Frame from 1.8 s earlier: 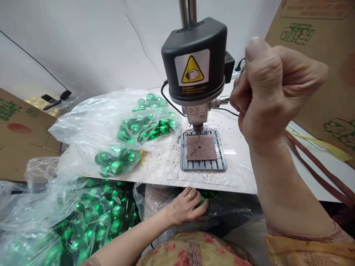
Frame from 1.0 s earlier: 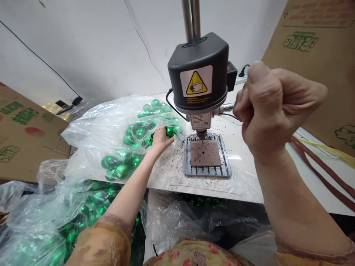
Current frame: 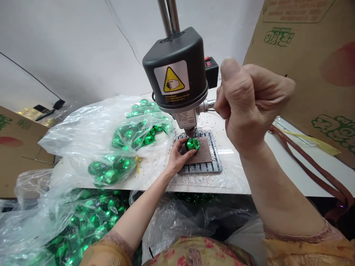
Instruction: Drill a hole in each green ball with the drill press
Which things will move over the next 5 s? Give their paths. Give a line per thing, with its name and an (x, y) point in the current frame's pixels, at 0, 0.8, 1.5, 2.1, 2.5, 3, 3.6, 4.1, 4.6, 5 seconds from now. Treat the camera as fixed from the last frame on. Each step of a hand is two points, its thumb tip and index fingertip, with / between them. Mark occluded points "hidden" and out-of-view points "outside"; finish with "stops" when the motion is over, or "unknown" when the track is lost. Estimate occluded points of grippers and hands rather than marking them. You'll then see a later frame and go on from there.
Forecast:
shiny green ball: (192, 145) (193, 146) (194, 147) (194, 147) (188, 161) hidden hidden hidden hidden hidden
shiny green ball: (158, 128) (158, 128) (158, 128) (158, 128) (158, 128) (158, 128) (159, 131) (190, 145) (195, 147) (193, 146)
left hand: (196, 149)/(188, 140) (199, 153)/(192, 141) (200, 152)/(192, 141) (199, 153)/(192, 142) (200, 168)/(192, 155) (172, 161)/(177, 155) (166, 133)/(163, 124) (194, 149)/(188, 138) (200, 152)/(194, 139) (200, 153)/(192, 140)
right hand: (220, 62)/(222, 111) (219, 89)/(221, 127) (220, 114)/(226, 141) (214, 119)/(225, 144) (216, 41)/(214, 95) (217, 44)/(213, 97) (223, 48)/(216, 100) (222, 45)/(218, 104) (219, 49)/(219, 103) (222, 84)/(220, 125)

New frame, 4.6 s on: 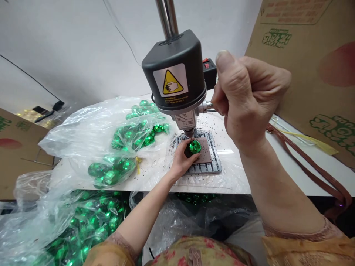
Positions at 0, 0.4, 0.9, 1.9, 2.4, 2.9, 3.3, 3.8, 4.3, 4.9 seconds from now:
shiny green ball: (194, 148) (193, 147) (193, 147) (186, 189) hidden hidden hidden hidden hidden hidden
shiny green ball: (166, 129) (166, 129) (166, 129) (166, 129) (166, 129) (165, 127) (168, 144) (187, 146) (193, 147) (194, 147)
left hand: (200, 152)/(194, 140) (200, 153)/(192, 141) (200, 152)/(192, 142) (202, 190)/(194, 175) (163, 149)/(166, 146) (170, 130)/(168, 123) (168, 143)/(162, 139) (191, 147)/(183, 142) (199, 152)/(192, 141) (199, 152)/(192, 141)
right hand: (216, 53)/(217, 105) (220, 86)/(219, 126) (220, 112)/(223, 142) (217, 62)/(216, 108) (222, 65)/(215, 110) (221, 68)/(216, 111) (222, 69)/(216, 114) (218, 68)/(219, 115) (216, 70)/(219, 116) (221, 100)/(218, 135)

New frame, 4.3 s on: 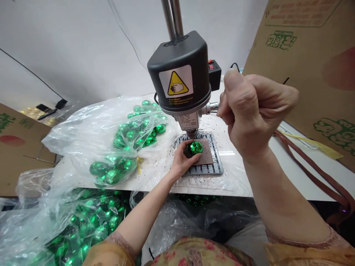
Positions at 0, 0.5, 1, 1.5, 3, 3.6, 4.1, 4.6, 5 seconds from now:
shiny green ball: (161, 129) (161, 129) (161, 129) (161, 129) (161, 128) (180, 148) (191, 145) (195, 148) (196, 148)
left hand: (200, 154)/(193, 142) (201, 153)/(194, 142) (201, 153)/(194, 142) (200, 153)/(193, 142) (169, 121)/(165, 124) (181, 147)/(178, 139) (194, 149)/(188, 137) (201, 154)/(193, 142) (201, 155)/(193, 142)
right hand: (223, 73)/(224, 118) (226, 102)/(222, 137) (223, 116)/(226, 142) (217, 130)/(226, 152) (226, 57)/(218, 104) (227, 61)/(222, 109) (222, 60)/(223, 108) (221, 63)/(223, 111) (226, 92)/(223, 131)

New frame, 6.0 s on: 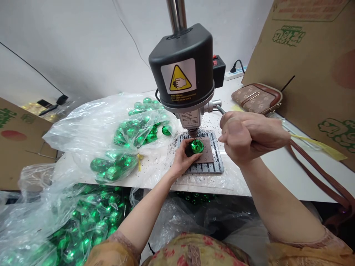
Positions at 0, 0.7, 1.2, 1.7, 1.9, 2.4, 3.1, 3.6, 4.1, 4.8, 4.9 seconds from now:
shiny green ball: (197, 147) (200, 183) hidden hidden hidden hidden hidden hidden hidden hidden hidden
shiny green ball: (166, 131) (166, 131) (166, 131) (159, 133) (172, 148) (193, 146) (196, 146) (196, 146) (196, 146) (190, 157) (194, 184)
metal drill press lever: (221, 110) (218, 106) (214, 107) (215, 105) (217, 105) (220, 105) (218, 107) (219, 108) (220, 110) (217, 106) (217, 106)
left hand: (202, 153)/(195, 141) (208, 191)/(200, 174) (167, 153)/(170, 150) (161, 129)/(161, 126) (168, 143)/(170, 137) (194, 148)/(189, 141) (201, 150)/(194, 140) (201, 150)/(194, 141) (200, 150)/(195, 140) (198, 158)/(191, 149) (204, 186)/(198, 173)
right hand: (226, 119)/(231, 144) (229, 48)/(222, 100) (233, 59)/(225, 105) (233, 60)/(224, 108) (233, 63)/(225, 109) (232, 58)/(228, 109) (227, 76)/(227, 122) (233, 100)/(228, 136) (223, 121)/(229, 144) (232, 54)/(225, 108) (231, 54)/(225, 106)

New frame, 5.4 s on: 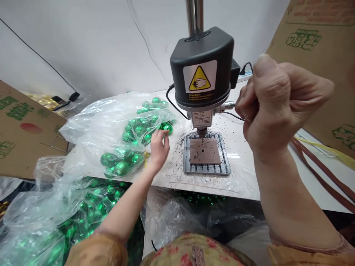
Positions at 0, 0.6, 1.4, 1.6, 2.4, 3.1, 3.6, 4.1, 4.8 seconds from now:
shiny green ball: (168, 129) (180, 139) (204, 140) (204, 141) (208, 145) (207, 144) (206, 143) (204, 149) hidden
metal drill press lever: (231, 106) (234, 104) (239, 104) (238, 104) (235, 106) (233, 107) (234, 108) (236, 104) (233, 103)
left hand: (168, 137)/(171, 133) (176, 137)/(173, 132) (203, 147)/(197, 137) (202, 146)/(195, 137) (209, 153)/(201, 141) (209, 153)/(201, 141) (209, 153)/(201, 141) (206, 155)/(198, 145) (174, 135)/(176, 129)
right hand: (255, 63)/(242, 109) (255, 68)/(244, 111) (256, 65)/(245, 114) (254, 61)/(245, 111) (253, 80)/(241, 121) (250, 107)/(244, 139) (235, 122)/(243, 146) (252, 59)/(244, 106) (257, 60)/(242, 107)

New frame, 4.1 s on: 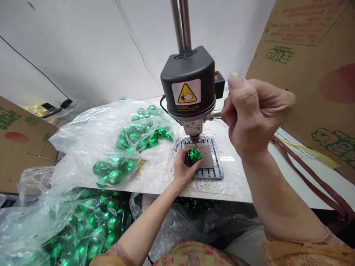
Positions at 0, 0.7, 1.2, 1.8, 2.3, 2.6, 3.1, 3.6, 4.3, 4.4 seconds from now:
shiny green ball: (169, 135) (169, 135) (167, 134) (187, 149) (195, 148) (197, 148) (197, 150) stops
left hand: (200, 159)/(191, 150) (168, 140)/(170, 135) (174, 138)/(170, 131) (191, 149)/(184, 143) (197, 152)/(189, 145) (198, 153)/(192, 142) (201, 153)/(193, 145) (202, 157)/(194, 146) stops
right hand: (228, 78)/(226, 117) (232, 79)/(225, 118) (230, 82)/(225, 118) (230, 88)/(224, 123) (232, 87)/(227, 124) (231, 86)/(227, 123) (232, 87)/(226, 123) (228, 95)/(225, 131) (229, 121)/(228, 147) (229, 123)/(229, 147)

